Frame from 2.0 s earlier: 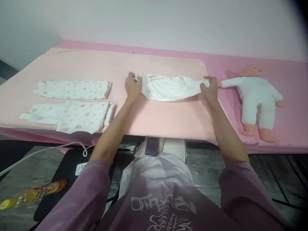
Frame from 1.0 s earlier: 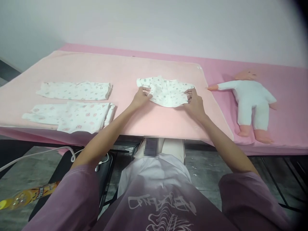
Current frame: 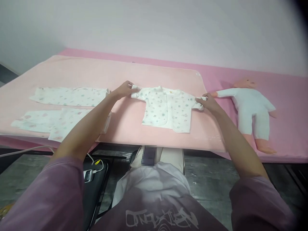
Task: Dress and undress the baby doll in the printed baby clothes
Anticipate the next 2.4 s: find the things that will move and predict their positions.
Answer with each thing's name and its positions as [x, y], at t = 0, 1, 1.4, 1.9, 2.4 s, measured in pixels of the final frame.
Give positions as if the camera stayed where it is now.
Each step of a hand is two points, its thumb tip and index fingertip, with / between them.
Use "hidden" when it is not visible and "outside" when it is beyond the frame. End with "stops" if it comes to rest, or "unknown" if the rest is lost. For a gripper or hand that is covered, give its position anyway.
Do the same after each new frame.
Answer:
white dotted baby shirt: [167, 109] [166, 109] [166, 109] [170, 96] [167, 64]
left hand: [140, 92]/[135, 89] [163, 98]/[165, 90] [155, 96]/[152, 91] [162, 72]/[154, 72] [203, 21]/[182, 34]
right hand: [194, 100]/[201, 99] [173, 104]/[172, 96] [181, 100]/[183, 93] [188, 82]/[191, 86] [189, 40]/[182, 36]

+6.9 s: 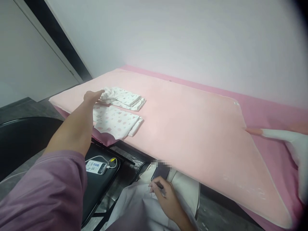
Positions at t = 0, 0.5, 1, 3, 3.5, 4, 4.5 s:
pink-print baby cardigan: [117, 122] [117, 122] [117, 122] [122, 123] [119, 128] [183, 200] [191, 136]
left hand: [110, 89]/[102, 97] [108, 95]/[100, 99] [122, 78]/[117, 85] [108, 135]/[111, 124] [105, 122]/[105, 123] [137, 136]/[144, 133] [180, 107]/[174, 109]
right hand: [153, 183]/[151, 190] [154, 182]/[152, 189] [160, 185]/[156, 184] [182, 176]/[179, 174] [171, 188]/[169, 183] [209, 199]/[206, 197] [213, 147]/[217, 134]

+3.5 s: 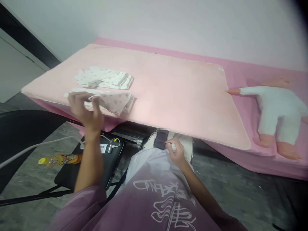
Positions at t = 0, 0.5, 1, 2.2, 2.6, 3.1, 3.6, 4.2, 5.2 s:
pink-print baby cardigan: [111, 102] [172, 132] [180, 103] [182, 93] [182, 94] [183, 93] [180, 97] [178, 92] [180, 91]
left hand: [95, 98]/[95, 99] [126, 76]/[133, 83] [167, 77]/[162, 81] [157, 68]/[153, 68] [175, 79]/[174, 77] [191, 80]/[187, 81] [155, 76]/[149, 74] [146, 66]/[143, 67] [185, 82]/[182, 81]
right hand: [167, 144]/[165, 142] [192, 134]/[191, 135] [198, 108]/[201, 97] [234, 83]/[235, 86] [196, 100]/[200, 103] [184, 99]/[183, 100] [219, 90]/[221, 88] [225, 81]/[224, 82] [177, 101]/[179, 103]

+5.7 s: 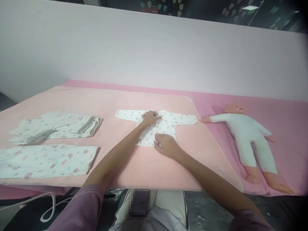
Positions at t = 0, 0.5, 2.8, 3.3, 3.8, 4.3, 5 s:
pink-print baby cardigan: [159, 127] [161, 130] [160, 129] [160, 129] [160, 129] [160, 129] [145, 132]
baby doll: [245, 132] [245, 132] [245, 132] [245, 132] [212, 119] [166, 126] [164, 128]
left hand: [161, 117]/[157, 118] [174, 115]/[174, 111] [202, 123]/[202, 115] [220, 122]/[215, 116] [174, 107]/[168, 105] [144, 114]/[143, 110] [145, 121]/[143, 118]
right hand: [156, 142]/[158, 144] [193, 138]/[194, 135] unknown

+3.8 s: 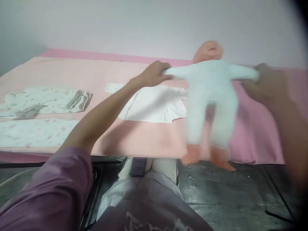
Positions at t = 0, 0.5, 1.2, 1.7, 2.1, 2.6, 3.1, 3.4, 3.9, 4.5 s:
pink-print baby cardigan: [152, 104] [152, 104] [136, 106] [137, 107] [133, 105] [133, 105] [135, 105] [162, 106] stops
baby doll: [211, 90] [159, 100] [156, 102] [155, 99] [154, 100] [156, 101] [158, 100] [142, 97] [143, 99] [142, 100]
left hand: [168, 77]/[162, 76] [135, 87]/[135, 83] [137, 96]/[135, 93] [129, 89]/[129, 90] [124, 85]/[123, 87] [125, 84]/[126, 85] [129, 82]/[132, 92] [130, 78]/[132, 87] [160, 79]/[162, 75] [171, 85]/[165, 85]
right hand: [231, 81]/[242, 76] [183, 96]/[186, 93] [141, 87]/[140, 83] [140, 90]/[145, 87] [136, 90]/[144, 87] [135, 85]/[141, 87] [170, 93]/[167, 86] [159, 86]/[156, 79] [163, 98]/[162, 101] [169, 92]/[172, 94]

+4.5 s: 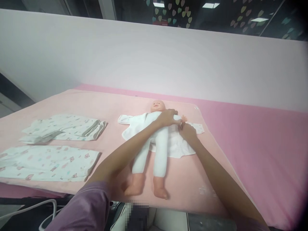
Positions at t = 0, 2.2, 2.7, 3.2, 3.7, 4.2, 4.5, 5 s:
pink-print baby cardigan: [172, 140] [159, 133] [159, 126] [159, 127] [160, 131] [160, 130] [160, 130] [159, 128]
left hand: [182, 121]/[176, 120] [139, 118]/[137, 122] [147, 141]/[148, 141] [143, 143]/[142, 139] [125, 118]/[124, 117] [126, 111]/[124, 113] [154, 112]/[156, 110] [150, 140]/[151, 128]

